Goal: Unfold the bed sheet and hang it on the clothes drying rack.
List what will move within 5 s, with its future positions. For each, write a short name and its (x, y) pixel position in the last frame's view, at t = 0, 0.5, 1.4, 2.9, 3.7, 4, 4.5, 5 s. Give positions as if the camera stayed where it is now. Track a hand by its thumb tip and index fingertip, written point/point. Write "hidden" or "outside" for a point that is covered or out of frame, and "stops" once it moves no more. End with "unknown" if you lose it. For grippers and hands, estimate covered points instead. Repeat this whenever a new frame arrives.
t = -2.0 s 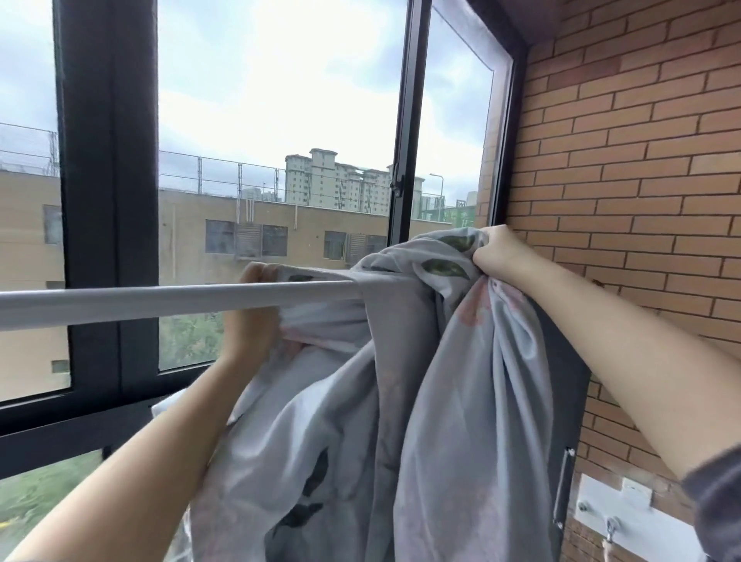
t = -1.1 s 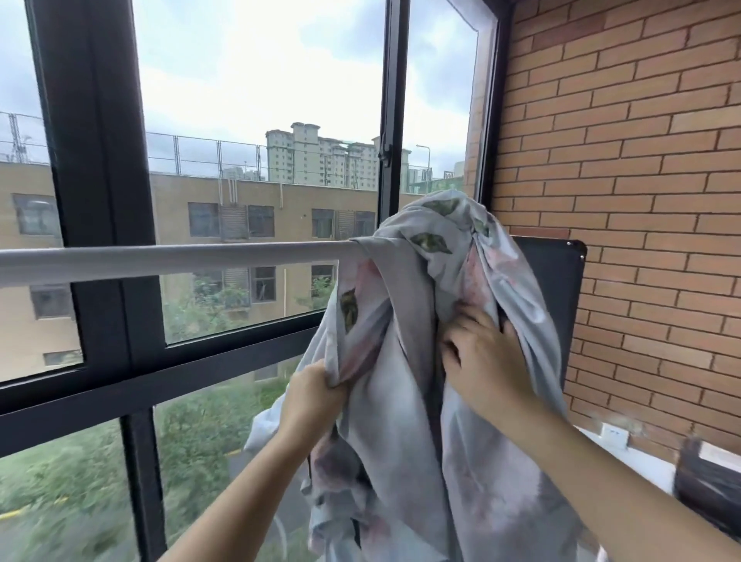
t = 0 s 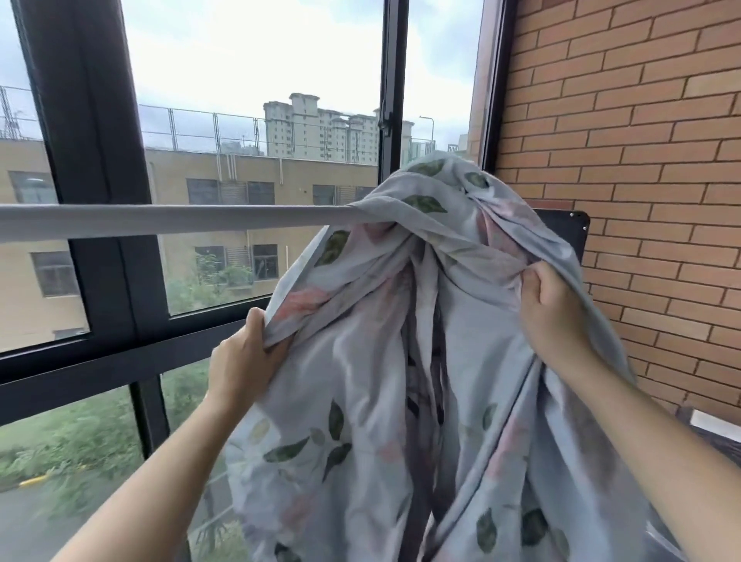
grey floral bed sheet: (423, 382) (450, 367) (450, 300) (444, 301) (400, 322) (415, 312) (406, 313) (392, 320)
left hand: (289, 336)/(258, 334) (334, 362)/(318, 357) (400, 187)/(395, 176) (365, 188)/(340, 211) (292, 178)/(246, 201) (402, 197)/(372, 207) (356, 172)/(354, 200) (311, 173)/(307, 174)
right hand: (530, 271)/(527, 296) (498, 271)/(494, 295) (414, 185)/(400, 182) (413, 186)/(401, 193) (410, 184)/(396, 190) (419, 184)/(407, 192) (425, 171)/(416, 172) (430, 168)/(405, 176)

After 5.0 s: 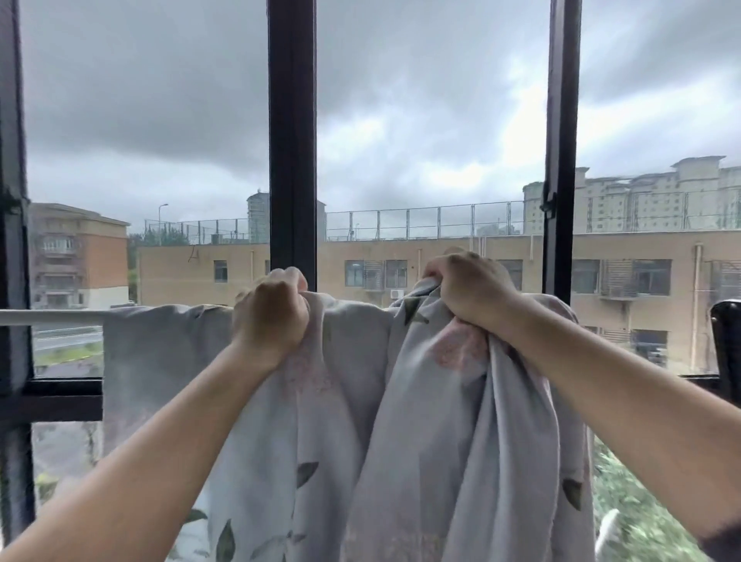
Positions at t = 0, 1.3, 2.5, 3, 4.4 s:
grey floral bed sheet: (359, 429) (358, 433) (335, 414) (331, 411) (284, 432)
left hand: (290, 287)/(300, 286) (370, 287)/(360, 309) (366, 289)/(356, 305) (331, 292)/(355, 296) (252, 285)/(239, 313)
right hand: (444, 271)/(422, 280) (401, 308)/(440, 285) (445, 260)/(423, 260) (448, 267)/(439, 280) (418, 285)/(421, 308)

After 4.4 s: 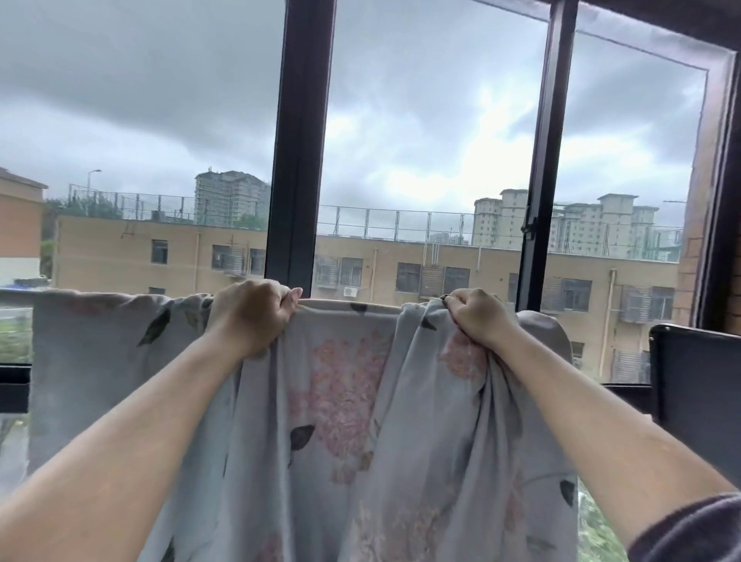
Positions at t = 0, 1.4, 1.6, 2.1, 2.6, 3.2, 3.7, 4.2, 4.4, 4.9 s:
grey floral bed sheet: (324, 429) (179, 454) (187, 451) (194, 443) (141, 456) (8, 488) (65, 557) outside outside outside
left hand: (299, 284)/(282, 310) (110, 279)/(109, 301) (118, 283)/(107, 311) (45, 270)/(34, 300) (40, 276)/(43, 310) outside outside outside outside outside
right hand: (448, 295)/(450, 317) (251, 300)/(269, 323) (221, 296)/(234, 323) (202, 293)/(220, 321) (111, 286)/(131, 314) (54, 283)/(84, 313) outside/(28, 518) outside outside outside

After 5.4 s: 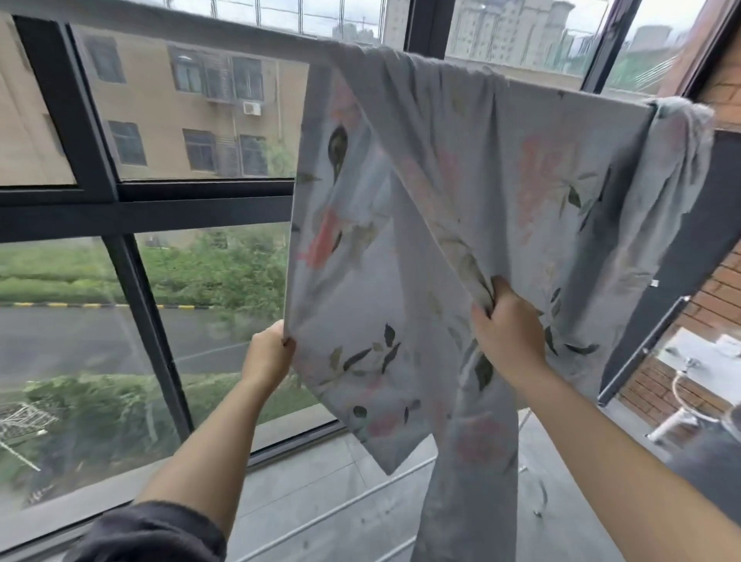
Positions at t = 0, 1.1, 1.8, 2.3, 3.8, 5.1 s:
grey floral bed sheet: (486, 272) (483, 290) (374, 228) (365, 257) (290, 206) (106, 175)
left hand: (282, 341)/(291, 341) (306, 184)/(310, 200) outside (109, 86)/(109, 101) outside outside
right hand: (477, 300)/(482, 299) (440, 247)/(459, 203) outside (230, 26)/(201, 2) (309, 80)/(309, 89) outside

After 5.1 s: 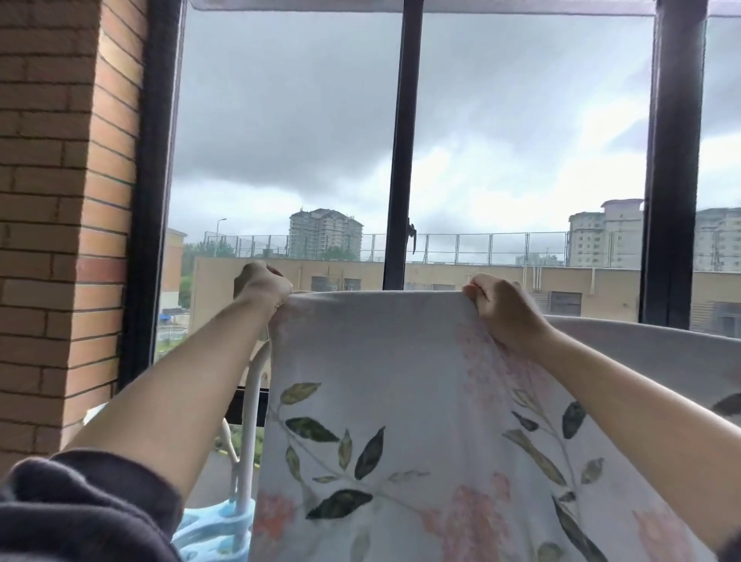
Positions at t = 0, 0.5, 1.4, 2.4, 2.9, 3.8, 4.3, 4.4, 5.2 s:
grey floral bed sheet: (475, 435) (484, 453) (679, 498) outside outside outside outside outside outside
left hand: (284, 286)/(284, 280) (333, 295)/(323, 308) (639, 336)/(597, 358) outside outside outside outside outside outside
right hand: (465, 284)/(475, 303) (450, 315)/(468, 340) (712, 344)/(717, 372) outside outside outside outside outside outside

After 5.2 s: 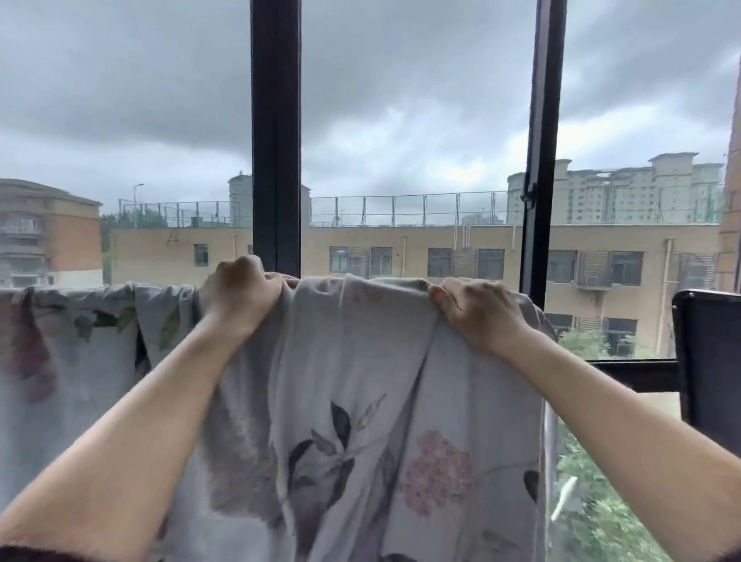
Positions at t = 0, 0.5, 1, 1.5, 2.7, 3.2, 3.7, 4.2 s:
grey floral bed sheet: (301, 423) (291, 435) (273, 434) (303, 422) (241, 436) (262, 437) (242, 431) (265, 421)
left hand: (270, 272)/(261, 277) (271, 276)/(261, 298) (300, 289)/(300, 296) (360, 276)/(352, 288) (214, 281)/(230, 277) (336, 296)/(331, 299) (212, 274)/(226, 275) (327, 291)/(309, 301)
right hand: (432, 284)/(438, 288) (446, 287)/(449, 303) (446, 291)/(449, 309) (466, 298)/(471, 293) (469, 307)/(467, 294) (497, 299)/(475, 291) (487, 297)/(469, 294) (478, 295)/(467, 295)

